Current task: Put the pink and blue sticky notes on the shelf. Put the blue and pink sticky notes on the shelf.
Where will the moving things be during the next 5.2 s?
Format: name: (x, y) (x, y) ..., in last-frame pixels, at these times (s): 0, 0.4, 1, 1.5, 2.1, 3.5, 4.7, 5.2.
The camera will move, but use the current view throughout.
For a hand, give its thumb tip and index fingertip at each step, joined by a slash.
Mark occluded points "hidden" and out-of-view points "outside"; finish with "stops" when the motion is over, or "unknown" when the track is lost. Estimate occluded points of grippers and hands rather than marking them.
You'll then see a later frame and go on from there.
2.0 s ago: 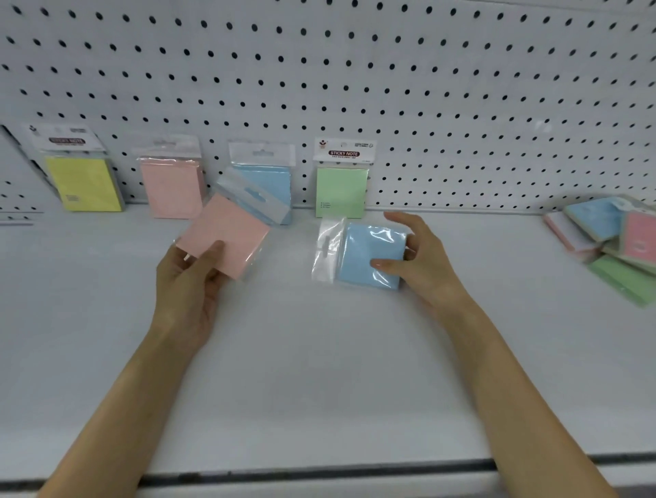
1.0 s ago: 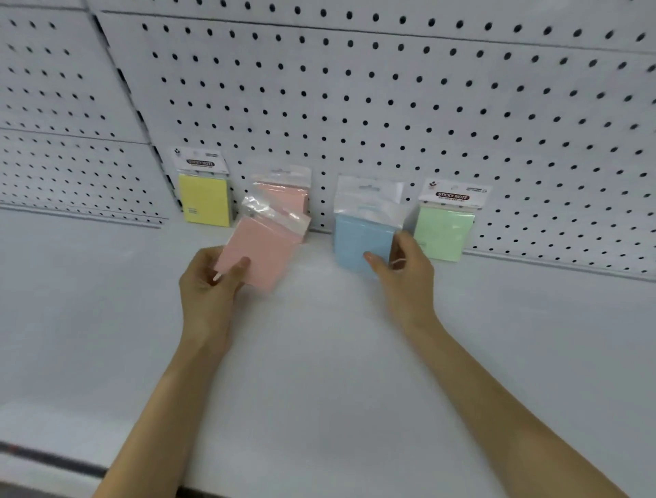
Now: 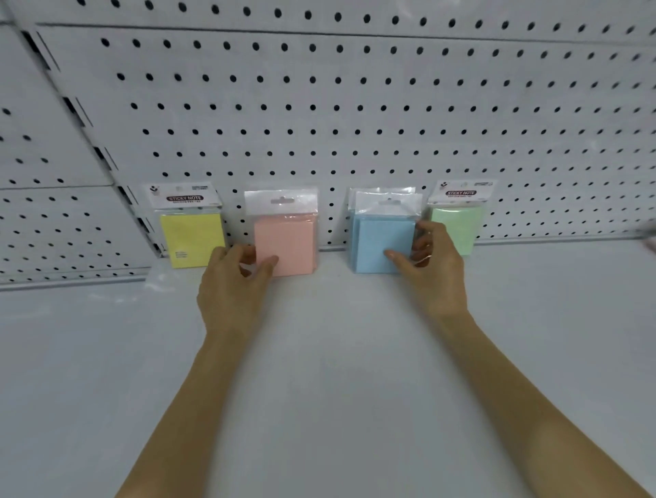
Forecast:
blue sticky note pack with clear header: hidden hidden hidden outside outside outside outside (448, 358)
left hand: (269, 252)/(257, 252) (271, 256)/(246, 249) (372, 271)/(351, 224) outside outside outside outside (229, 476)/(229, 452)
right hand: (389, 251)/(413, 224) (387, 251)/(416, 222) (512, 289)/(523, 247) outside outside outside outside (435, 355)/(438, 335)

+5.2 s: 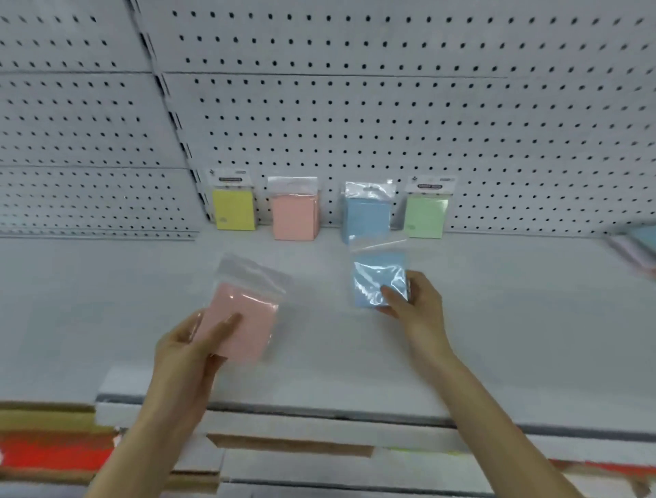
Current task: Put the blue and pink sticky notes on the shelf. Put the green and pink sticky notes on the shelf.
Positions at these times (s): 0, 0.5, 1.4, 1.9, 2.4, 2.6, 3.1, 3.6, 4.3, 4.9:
pale pink sticky note pack: (241, 318) (275, 245) (299, 223) stops
blue sticky note pack with clear header: (379, 275) (378, 226) (376, 225) stops
left hand: (237, 321)/(239, 313) (264, 238)/(267, 237) (297, 224)/(274, 215) (295, 223)/(270, 212) (363, 224)/(339, 193) (498, 210)/(475, 166) outside outside outside outside
right hand: (384, 289)/(389, 277) (382, 237)/(391, 224) (383, 237)/(396, 225) (384, 237)/(402, 222) (475, 246)/(485, 207) (631, 283)/(622, 225) outside outside outside outside

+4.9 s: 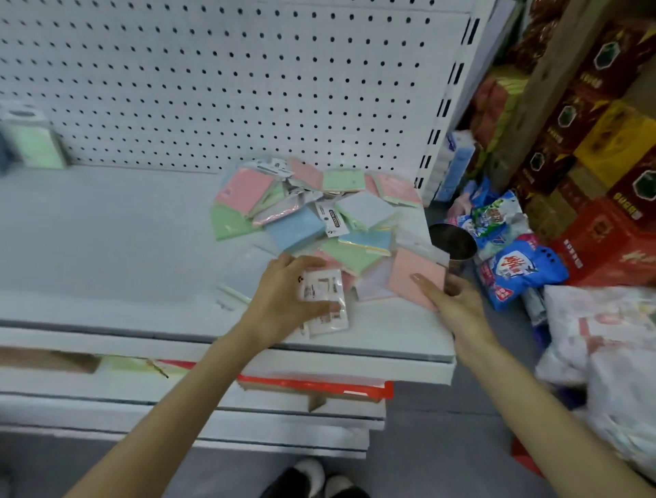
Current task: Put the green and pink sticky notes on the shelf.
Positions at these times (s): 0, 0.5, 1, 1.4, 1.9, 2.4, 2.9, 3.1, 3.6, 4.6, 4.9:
blue sticky note pack with printed label: (324, 301) (261, 299) outside outside outside outside outside outside outside outside outside
pale pink sticky note pack: (416, 275) (349, 277) outside outside outside outside outside outside outside outside outside
left hand: (336, 303)/(324, 262) (237, 273)/(240, 278) outside outside outside outside outside outside outside outside outside
right hand: (411, 276)/(429, 271) (348, 276)/(339, 264) outside outside outside outside outside outside outside outside outside

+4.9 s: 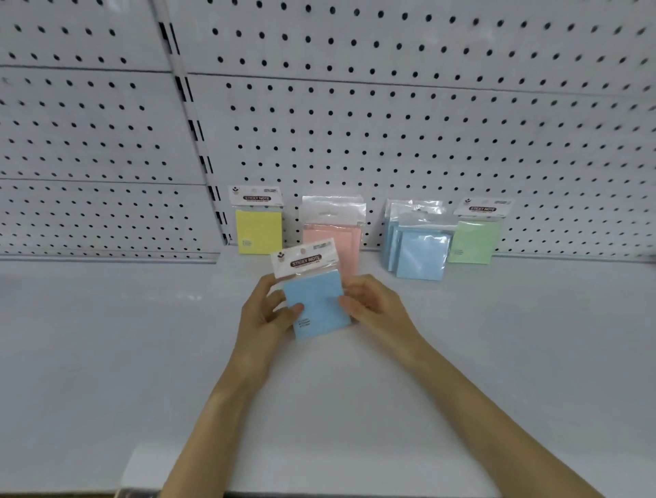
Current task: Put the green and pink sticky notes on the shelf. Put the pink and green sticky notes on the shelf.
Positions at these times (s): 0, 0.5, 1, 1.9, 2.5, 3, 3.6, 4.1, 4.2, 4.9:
blue sticky note pack with printed label: (315, 298) (439, 263) (431, 258) (425, 250) stops
left hand: (306, 307)/(295, 276) (348, 284)/(361, 260) (346, 283)/(345, 259) outside outside outside outside outside outside outside
right hand: (337, 299)/(339, 290) (447, 279)/(461, 261) (437, 270)/(460, 261) outside outside outside outside outside outside outside

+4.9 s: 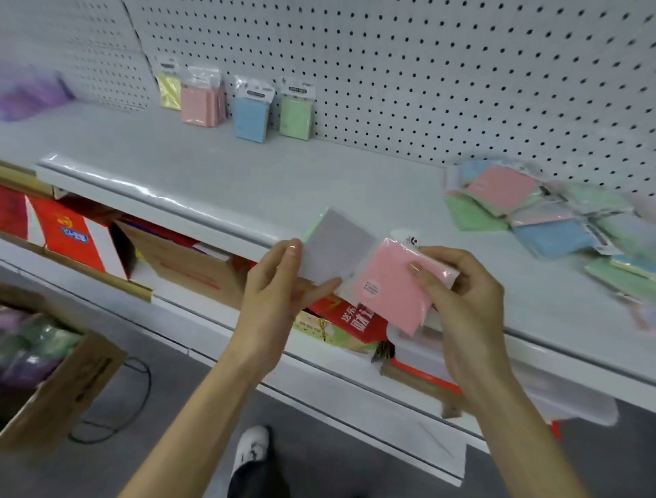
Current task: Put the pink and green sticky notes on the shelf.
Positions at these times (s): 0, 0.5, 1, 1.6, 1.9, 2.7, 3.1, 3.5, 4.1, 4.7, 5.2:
green sticky note pack with clear header: (336, 249) (171, 199) (199, 178) (186, 149) (173, 138) (247, 143) (244, 141) stops
bright pink sticky note pack: (400, 284) (250, 205) (231, 178) (211, 165) (199, 155) (344, 133) (348, 133) (361, 132) (364, 136) (356, 126) (356, 126)
left hand: (297, 244)/(318, 261) (156, 196)/(151, 168) (185, 168)/(193, 161) (189, 156)/(194, 145) (174, 143)/(179, 134) (240, 143)/(236, 132) (238, 140)/(234, 126) (238, 139)/(235, 125) (237, 136)/(235, 124) stops
right hand: (412, 264)/(422, 253) (248, 186)/(256, 177) (234, 156)/(233, 150) (228, 140)/(252, 124) (204, 135)/(204, 144) (347, 118)/(349, 118) (342, 130)/(364, 118) (360, 132)/(369, 126) (364, 130)/(380, 127) (303, 123)/(305, 123) (309, 127)/(311, 126)

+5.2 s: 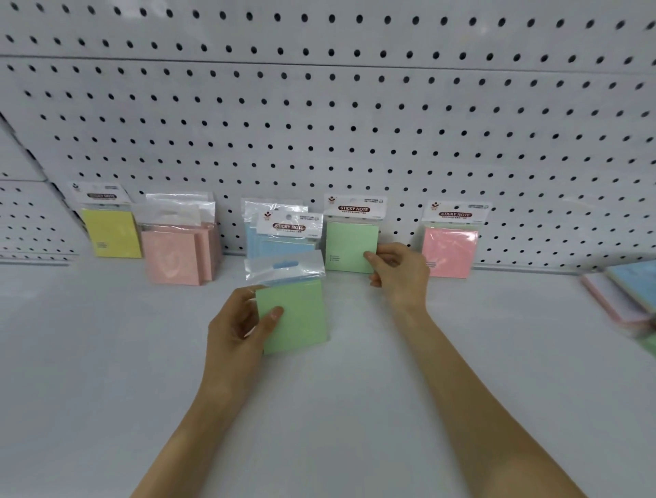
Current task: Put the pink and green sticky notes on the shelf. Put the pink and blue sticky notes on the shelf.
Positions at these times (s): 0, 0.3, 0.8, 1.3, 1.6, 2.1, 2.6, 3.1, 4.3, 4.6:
green sticky note pack with clear header: (292, 311) (292, 311) (294, 312) (315, 303) (374, 262) (360, 252) (360, 252) (360, 252) hidden hidden
green sticky note pack with printed label: (352, 243) (361, 243) (359, 222) (359, 222) (359, 222) (359, 222) (359, 222) hidden hidden hidden
left hand: (277, 310)/(276, 298) (283, 308)/(278, 297) (273, 308)/(280, 295) (282, 305)/(286, 292) (302, 314)/(310, 290) (302, 316)/(308, 279) (303, 311)/(304, 276) (579, 370)/(530, 297) outside outside
right hand: (369, 253)/(372, 251) (380, 251)/(383, 248) (392, 248)/(399, 235) (332, 309)/(338, 303) (390, 268)/(390, 261) (370, 262)/(394, 234) (396, 256)/(421, 248) outside outside outside

